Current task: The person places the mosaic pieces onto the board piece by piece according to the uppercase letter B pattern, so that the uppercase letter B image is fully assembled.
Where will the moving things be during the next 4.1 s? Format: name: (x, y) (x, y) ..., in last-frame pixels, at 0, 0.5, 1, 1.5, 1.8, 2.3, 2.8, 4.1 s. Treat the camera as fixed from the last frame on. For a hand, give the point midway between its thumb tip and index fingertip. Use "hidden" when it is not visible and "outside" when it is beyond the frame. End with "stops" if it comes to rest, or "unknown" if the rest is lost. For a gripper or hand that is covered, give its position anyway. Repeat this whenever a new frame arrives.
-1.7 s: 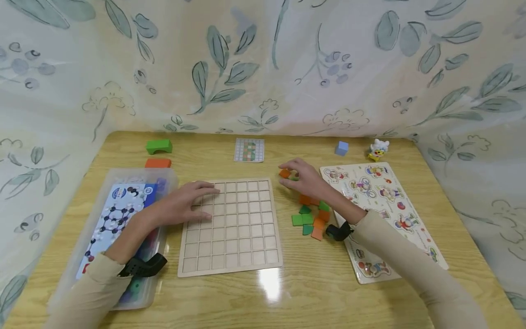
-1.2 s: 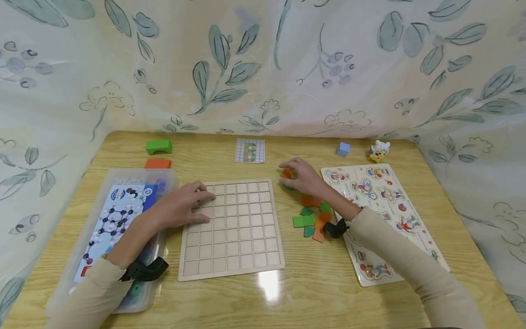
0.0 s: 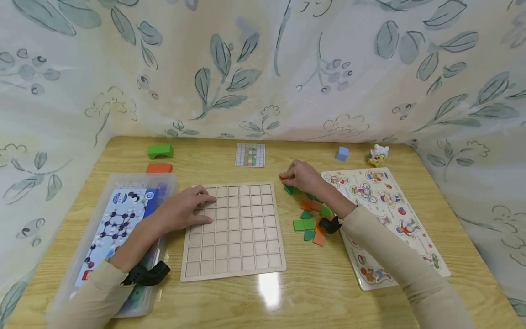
orange square tile: (284, 176) (252, 191) (231, 198) (224, 200) stops
right hand: (283, 181) (253, 192) (229, 200) (223, 201) (223, 202) (221, 202) (243, 194) (314, 175)

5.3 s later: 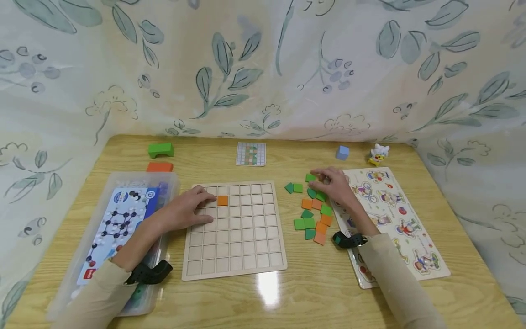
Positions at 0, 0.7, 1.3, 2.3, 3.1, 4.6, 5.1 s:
light green square tile: (311, 178) (311, 178) (311, 178) (235, 197) stops
right hand: (312, 178) (312, 180) (312, 179) (235, 201) (234, 201) (305, 183) (316, 179)

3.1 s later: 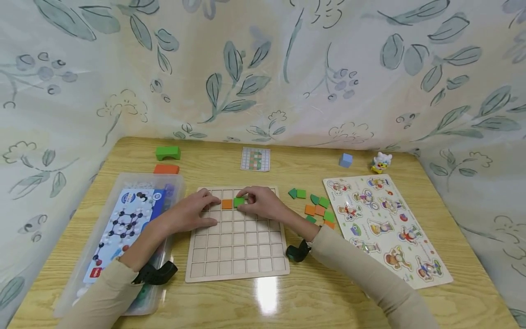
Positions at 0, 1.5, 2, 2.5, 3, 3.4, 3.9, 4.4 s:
right hand: (238, 204) (309, 188) (320, 184) (316, 193) stops

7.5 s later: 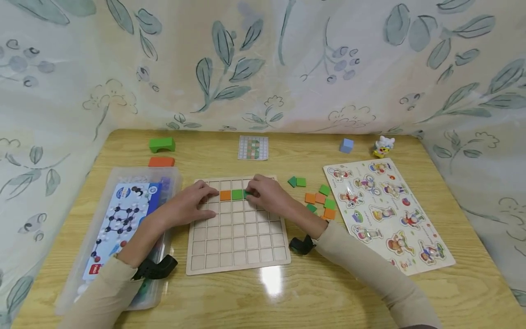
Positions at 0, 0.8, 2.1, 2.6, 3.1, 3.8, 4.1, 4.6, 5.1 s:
right hand: (248, 198) (288, 181) (306, 182) stops

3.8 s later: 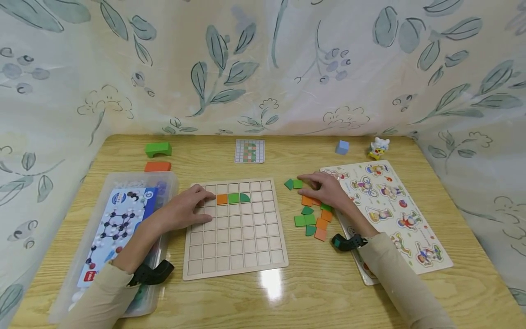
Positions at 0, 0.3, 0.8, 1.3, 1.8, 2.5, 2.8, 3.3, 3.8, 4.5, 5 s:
light green square tile: (298, 184) (298, 184) (298, 184) (297, 184) (298, 184) (299, 181) (299, 181) (285, 187) (230, 209) (221, 210) (221, 211)
right hand: (301, 185) (300, 185) (301, 186) (301, 185) (301, 185) (303, 183) (303, 182) (287, 190) (231, 210) (221, 213) (222, 214)

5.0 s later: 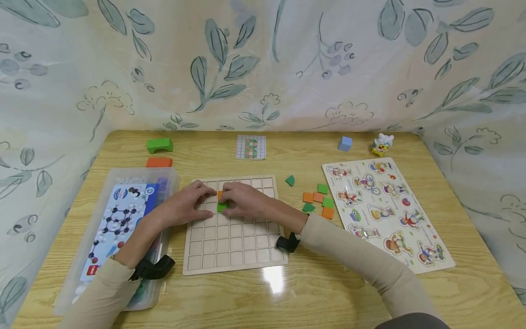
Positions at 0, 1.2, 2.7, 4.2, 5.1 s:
orange square tile: (318, 197) (319, 197) (318, 198) (245, 204) (246, 205)
right hand: (222, 210) (319, 199) (319, 200) (248, 208) (288, 197)

